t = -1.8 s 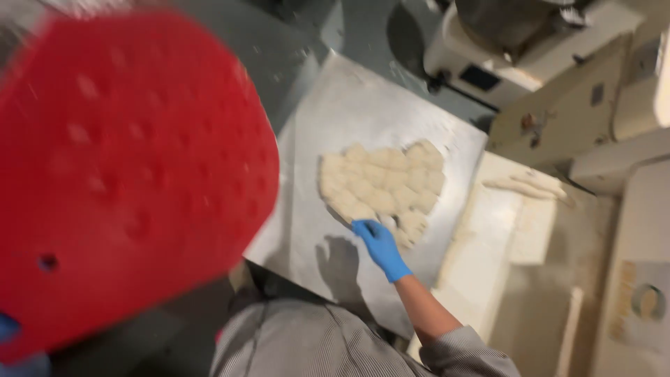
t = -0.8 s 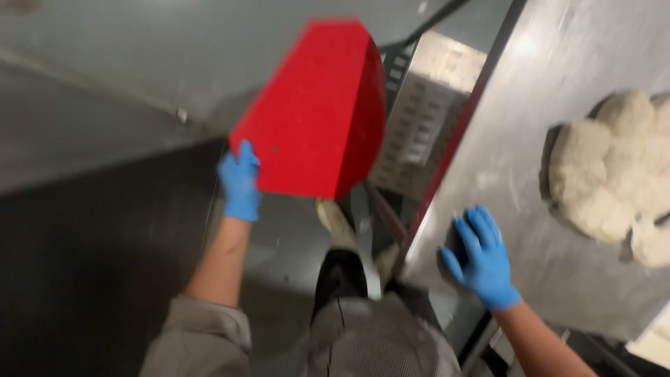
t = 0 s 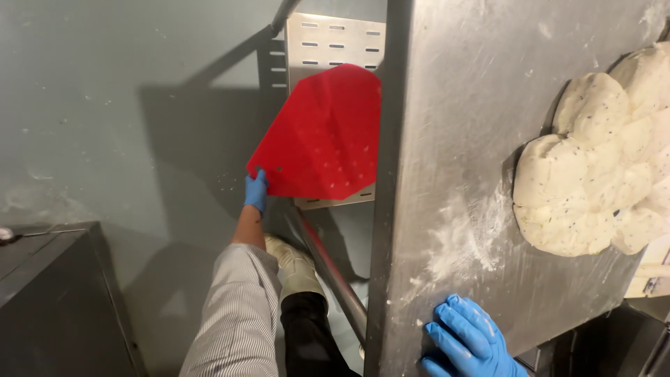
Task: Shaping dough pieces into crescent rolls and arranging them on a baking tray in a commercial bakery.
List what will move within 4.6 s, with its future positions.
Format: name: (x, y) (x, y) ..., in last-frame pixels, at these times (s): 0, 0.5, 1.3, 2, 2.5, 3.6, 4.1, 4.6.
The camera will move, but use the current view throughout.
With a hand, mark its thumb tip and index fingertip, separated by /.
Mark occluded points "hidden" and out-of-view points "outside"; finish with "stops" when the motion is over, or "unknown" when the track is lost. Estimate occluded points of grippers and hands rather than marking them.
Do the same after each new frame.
red plastic dough divider plate: (322, 134) (332, 158) stops
square dough piece: (631, 199) (631, 199) (546, 214) (601, 309) hidden hidden hidden hidden
square dough piece: (620, 160) (620, 160) (620, 160) (620, 160) (531, 182) outside hidden hidden
dough log: hidden hidden (623, 111) (610, 130) stops
left hand: (266, 171)/(266, 169) (280, 179)/(280, 171) (609, 254)/(595, 246) outside outside outside outside outside
right hand: (430, 353)/(436, 325) (438, 360)/(444, 333) outside outside unknown

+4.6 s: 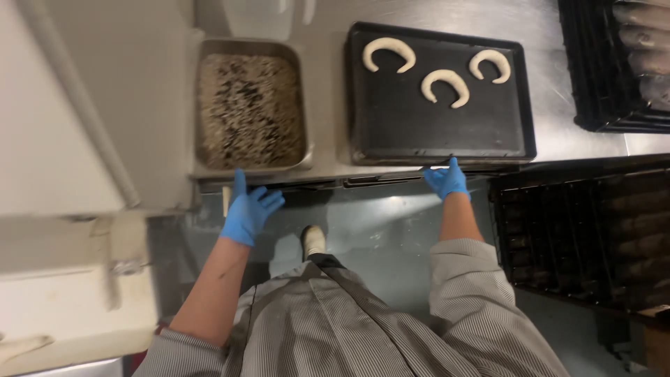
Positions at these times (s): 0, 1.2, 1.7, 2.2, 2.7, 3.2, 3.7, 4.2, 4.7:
steel pan of seeds: (251, 107) (306, 30) stops
black perforated baking tray: (440, 96) (498, 156) (485, 147) (469, 136) (447, 121) stops
dough log: (23, 246) (23, 246) (23, 246) (25, 227) (100, 252) (291, 95) (270, 98) stops
dough log: (45, 283) (45, 283) (45, 283) (45, 283) (47, 254) (3, 262) (252, 212) (245, 119) (257, 116)
left hand: (240, 174)/(249, 178) (308, 157)/(304, 153) (9, 308)/(25, 297) outside (55, 215)/(38, 238) outside (241, 244)/(247, 220) (118, 239)/(110, 238) outside
right hand: (455, 158)/(441, 165) (464, 196)/(468, 205) (90, 264)/(98, 254) outside (83, 263)/(97, 249) (304, 114)/(306, 101) (272, 209)/(258, 208) (279, 127)/(275, 116) (291, 190)/(291, 179)

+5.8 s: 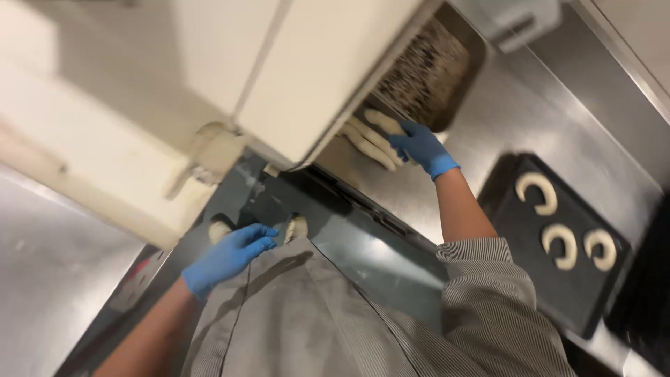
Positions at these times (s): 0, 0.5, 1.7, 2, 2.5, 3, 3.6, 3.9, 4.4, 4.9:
black perforated baking tray: (555, 241) (555, 241) (555, 241) (555, 241) (555, 241) outside outside stops
dough log: (385, 123) hidden (365, 140) stops
dough log: hidden (77, 139) (274, 229) (452, 271) (476, 199) (468, 179) (496, 188) (484, 209) (516, 207) (502, 233)
dough log: hidden (145, 139) (123, 269) (348, 187) (386, 212) (370, 179) (484, 186) stops
left hand: (267, 239)/(271, 232) (107, 162)/(95, 147) (111, 274)/(155, 250) (320, 172)/(329, 167) (359, 196)/(353, 178) (350, 153)/(335, 159) (509, 188)/(515, 173) (500, 204)/(509, 183) (517, 212)/(531, 202) (521, 236)/(523, 205)
right hand: (390, 137)/(391, 132) (360, 193)/(366, 180) (250, 246)/(255, 234) (454, 290)/(457, 282) (528, 226)/(539, 216) (524, 245)/(549, 224) (517, 185)/(536, 164) (506, 204)/(521, 188) (543, 225)/(546, 206) (522, 236)/(545, 217)

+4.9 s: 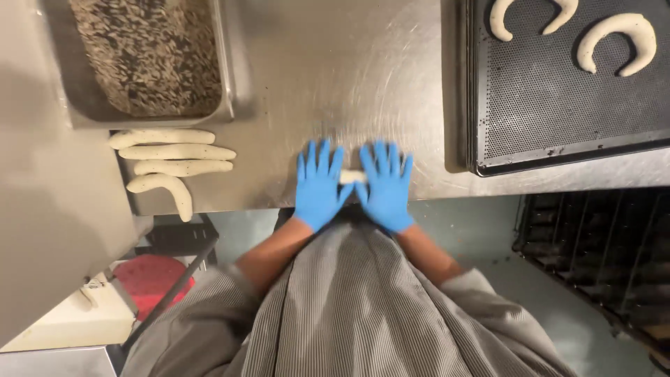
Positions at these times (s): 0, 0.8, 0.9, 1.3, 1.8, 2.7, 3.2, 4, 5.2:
black perforated baking tray: (576, 82) (576, 82) (576, 82) (576, 82) (576, 82) (576, 82) (576, 82) (548, 112) (541, 114)
dough log: (353, 177) (344, 208) (342, 174) (331, 217) (337, 147) (331, 190) (334, 185) (333, 213) (460, 137)
left hand: (354, 181)/(338, 145) (328, 204)/(296, 166) (316, 156)/(274, 122) (294, 234)/(279, 199) (330, 131)/(328, 100) (297, 214)/(278, 175) (289, 195)/(266, 159) (320, 221)/(317, 208) (434, 141)/(432, 128)
right hand: (356, 180)/(367, 146) (363, 215)/(388, 179) (371, 163)/(406, 129) (371, 233)/(388, 195) (337, 123)/(343, 93) (366, 213)/(388, 176) (375, 189)/(398, 149) (426, 159)/(444, 164) (464, 158)/(470, 142)

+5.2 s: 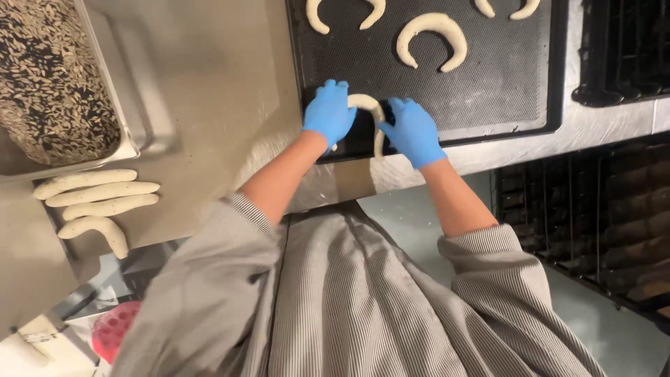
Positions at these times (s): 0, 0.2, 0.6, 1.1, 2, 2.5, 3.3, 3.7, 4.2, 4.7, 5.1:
black perforated baking tray: (429, 65) (429, 65) (429, 65) (429, 65) (380, 150) (296, 189) stops
dough log: (363, 102) (358, 108) (358, 114) (352, 124) (300, 208) stops
dough log: (103, 225) (103, 225) (103, 225) (103, 225) (128, 243) (204, 267) (249, 239) (270, 196) (268, 219) (266, 263) (251, 220)
left hand: (349, 111)/(347, 98) (333, 138)/(339, 129) (342, 155)/(337, 141) (338, 138)/(338, 116) (123, 249)/(105, 244) (178, 284)/(204, 253) (244, 260)/(231, 228) (256, 197)/(231, 157) (251, 222)/(217, 178) (244, 305)/(235, 268) (223, 227)/(201, 182)
right hand: (380, 129)/(386, 113) (391, 141)/(376, 126) (377, 155)/(385, 149) (368, 130)/(370, 115) (311, 192)/(320, 181) (243, 223)/(233, 216) (260, 260)/(258, 225) (274, 158)/(301, 123) (291, 192)/(312, 156) (302, 272)/(307, 232) (287, 194)/(297, 154)

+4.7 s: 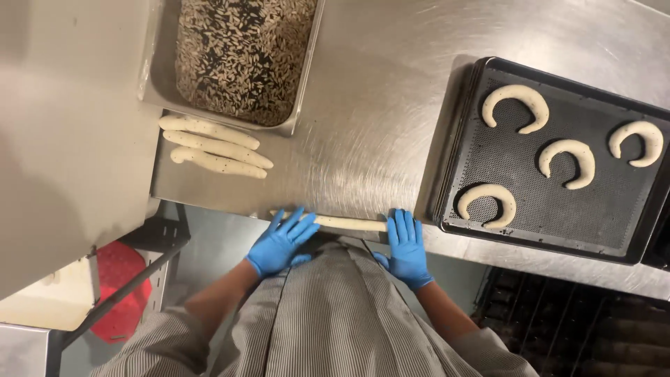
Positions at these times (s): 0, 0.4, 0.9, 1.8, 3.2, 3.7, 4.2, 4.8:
black perforated baking tray: (560, 159) (560, 159) (560, 159) (560, 159) (584, 144) (546, 146) (629, 278) (629, 278)
dough log: (345, 223) (356, 178) (360, 217) (362, 187) (363, 140) (329, 215) (440, 303) (511, 196)
left hand: (311, 255)/(317, 217) (331, 174)/(326, 124) (319, 233)/(322, 194) (331, 195)/(335, 152) (350, 148)/(344, 139) (319, 220)/(320, 198) (396, 290)/(408, 265) (475, 189)/(464, 182)
right hand: (374, 244)/(392, 208) (398, 166)/(427, 132) (377, 228)/(407, 196) (379, 188)/(406, 154) (465, 141)/(479, 151) (392, 136)/(405, 139) (411, 283)/(409, 261) (500, 204)/(509, 192)

